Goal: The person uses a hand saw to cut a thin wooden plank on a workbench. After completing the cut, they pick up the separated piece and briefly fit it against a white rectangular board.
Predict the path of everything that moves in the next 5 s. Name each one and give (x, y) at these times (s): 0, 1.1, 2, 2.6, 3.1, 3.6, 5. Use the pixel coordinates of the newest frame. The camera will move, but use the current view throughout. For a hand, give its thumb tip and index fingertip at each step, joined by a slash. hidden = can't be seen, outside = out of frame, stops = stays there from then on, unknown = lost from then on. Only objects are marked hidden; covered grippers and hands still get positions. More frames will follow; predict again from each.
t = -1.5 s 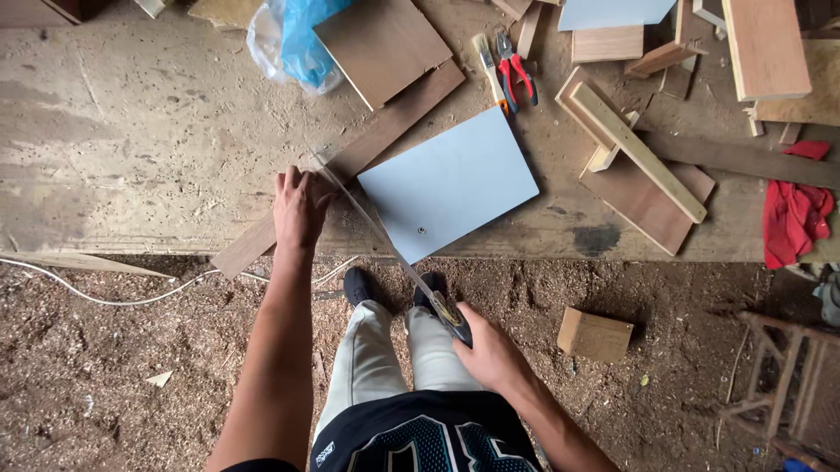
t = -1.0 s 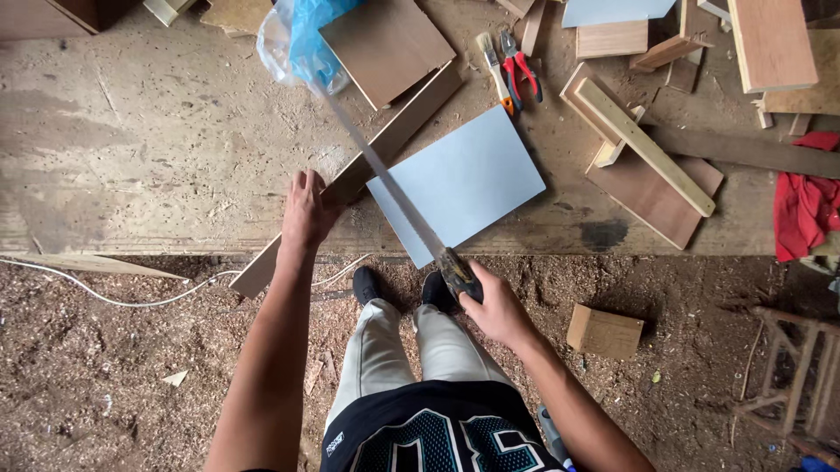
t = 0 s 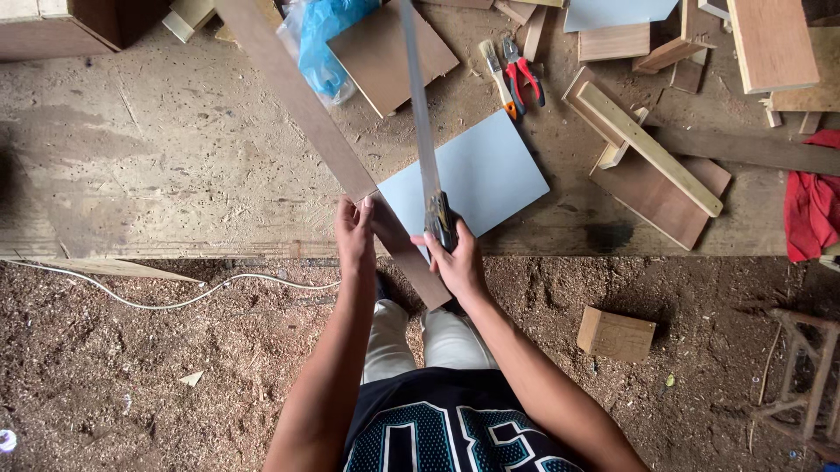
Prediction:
hand saw with black and yellow handle: (423, 121) (357, 90) (374, 97) (349, 170) (345, 182) (349, 188) (385, 225)
long thin brown wooden plank: (328, 144) (328, 207) (334, 200) (321, 200) (323, 197) (323, 196) (325, 189)
left hand: (367, 202)/(363, 193) (356, 185)/(361, 195) (351, 192)/(365, 198) (330, 213)/(317, 188) (335, 209)/(317, 185) (338, 209)/(321, 184) (340, 200)/(328, 173)
right hand: (427, 231)/(431, 225) (415, 197)/(429, 166) (420, 213)/(433, 189) (401, 272)/(404, 251) (394, 279)/(403, 264) (398, 281)/(406, 263) (421, 317)/(437, 297)

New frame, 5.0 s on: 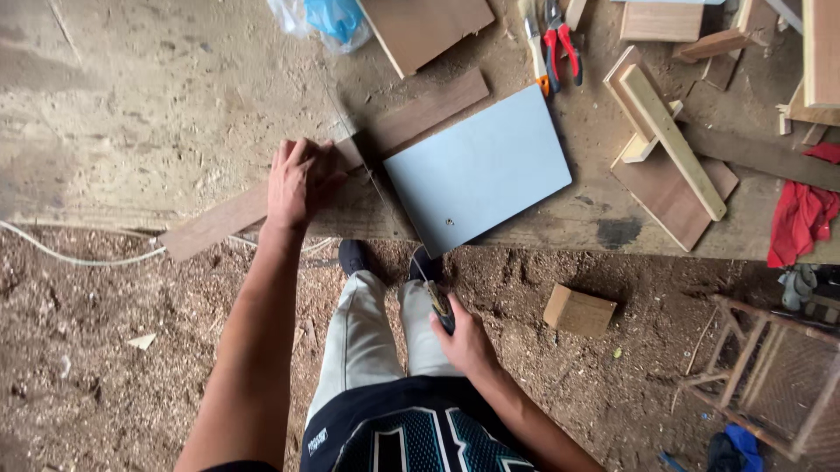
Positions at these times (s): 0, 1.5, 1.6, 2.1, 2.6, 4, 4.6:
hand saw with black and yellow handle: (392, 210) (389, 214) (374, 194) (367, 185) (368, 187) (368, 191) (378, 199)
long thin brown wooden plank: (328, 163) (317, 161) (314, 162) (313, 165) (312, 163) (307, 163) (314, 160)
left hand: (344, 177)/(332, 144) (333, 172)/(317, 145) stops
right hand: (429, 314)/(444, 291) (430, 311)/(434, 290) (421, 296)/(429, 280) (415, 287)/(424, 271) (419, 294)/(425, 283) (418, 296)/(427, 280) (423, 300)/(431, 287)

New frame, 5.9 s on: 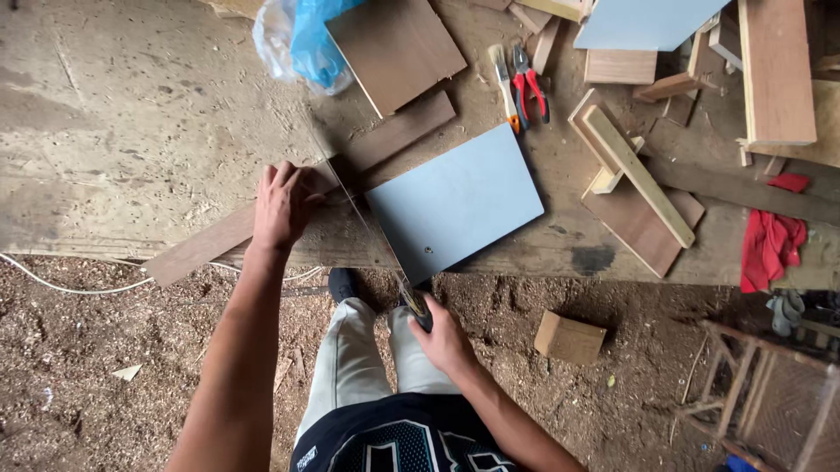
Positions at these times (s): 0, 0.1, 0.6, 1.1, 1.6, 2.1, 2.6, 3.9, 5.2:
hand saw with black and yellow handle: (366, 218) (375, 227) (377, 231) (381, 245) (384, 252) (378, 233) (364, 221) (358, 207) (373, 248)
left hand: (323, 196)/(311, 171) (322, 199)/(310, 169) (322, 196)/(312, 170) (321, 193)/(312, 168) (322, 193)/(309, 167) (330, 205)/(321, 175) (320, 192)/(309, 152) (332, 190)/(312, 158) (326, 195)/(322, 165)
right hand: (412, 321)/(418, 304) (416, 333)/(421, 317) (419, 339)/(429, 330) (427, 346)/(433, 333) (432, 349)/(435, 328) (418, 331)/(426, 320) (400, 318)/(408, 300) (402, 308)/(412, 293) (408, 339)/(414, 322)

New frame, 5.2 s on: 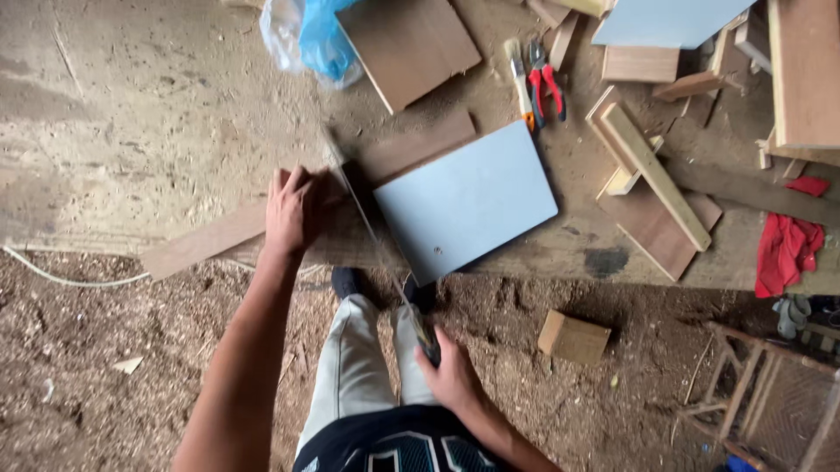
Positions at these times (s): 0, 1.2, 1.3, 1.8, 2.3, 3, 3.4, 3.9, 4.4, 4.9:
hand saw with black and yellow handle: (379, 245) (387, 254) (394, 250) (397, 262) (393, 251) (382, 234) (379, 217) (383, 238) (391, 254) (393, 257)
long thin brown wooden plank: (311, 194) (312, 173) (314, 174) (318, 179) (314, 176) (310, 179) (315, 176) (308, 169) (302, 174) (305, 180)
left hand: (331, 189)/(328, 158) (332, 190)/(320, 151) (330, 187)/(323, 149) (309, 186)/(322, 148) (322, 184)/(321, 151) (329, 187)/(317, 156) (317, 180)/(322, 148) (323, 184)/(314, 155) (324, 173)/(314, 141) (318, 180)/(314, 146)
right hand: (413, 339)/(420, 321) (433, 363)/(439, 348) (436, 358)/(442, 339) (437, 364)/(444, 338) (435, 355)/(440, 329) (424, 336)/(431, 319) (419, 330)/(425, 318) (425, 344)/(433, 328) (435, 350)/(440, 329) (439, 352)/(444, 329)

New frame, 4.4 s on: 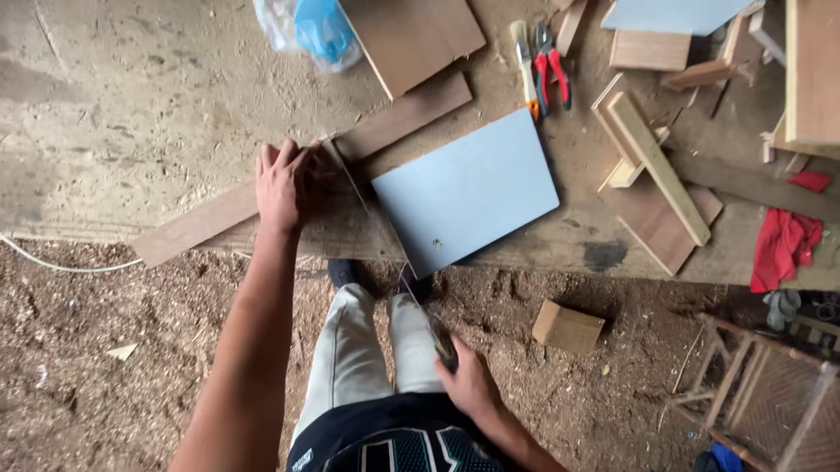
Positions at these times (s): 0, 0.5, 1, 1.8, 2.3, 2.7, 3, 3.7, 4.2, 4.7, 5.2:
hand saw with black and yellow handle: (392, 250) (395, 253) (391, 248) (391, 244) (391, 254) (398, 246) (396, 249) (380, 222) (381, 220) (379, 222) (377, 211)
left hand: (328, 167)/(319, 135) (321, 175)/(318, 140) (316, 171)/(323, 144) (315, 176)/(323, 146) (318, 170)/(324, 141) (334, 175)/(321, 143) (335, 181)/(326, 142) (340, 169)/(322, 149) stops
right hand: (435, 347)/(440, 326) (440, 348)/(444, 326) (430, 351)/(437, 332) (433, 352)/(439, 330) (440, 366)/(445, 341) (447, 355)/(455, 338) (441, 351)/(447, 327) (428, 327)/(432, 305) (427, 327)/(432, 313) (420, 326)/(425, 313) (420, 318)/(426, 308)

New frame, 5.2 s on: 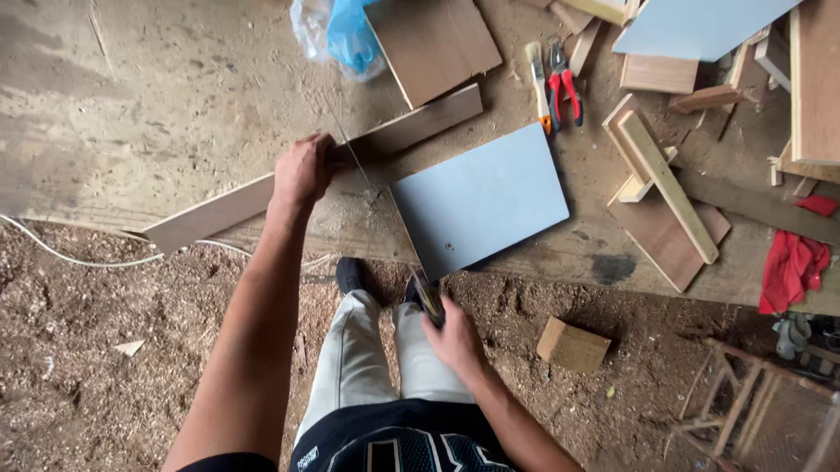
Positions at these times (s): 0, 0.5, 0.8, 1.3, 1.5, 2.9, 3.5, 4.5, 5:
hand saw with black and yellow handle: (383, 212) (374, 193) (368, 179) (384, 217) (378, 199) (386, 228) (370, 193) (385, 224) (378, 206)
left hand: (347, 160)/(329, 153) (347, 166)/(331, 149) (348, 165)/(329, 150) (348, 164)/(330, 146) (350, 167)/(330, 149) (340, 163)/(325, 150) (347, 166)/(327, 152) (344, 164)/(327, 146) (355, 175)/(337, 157)

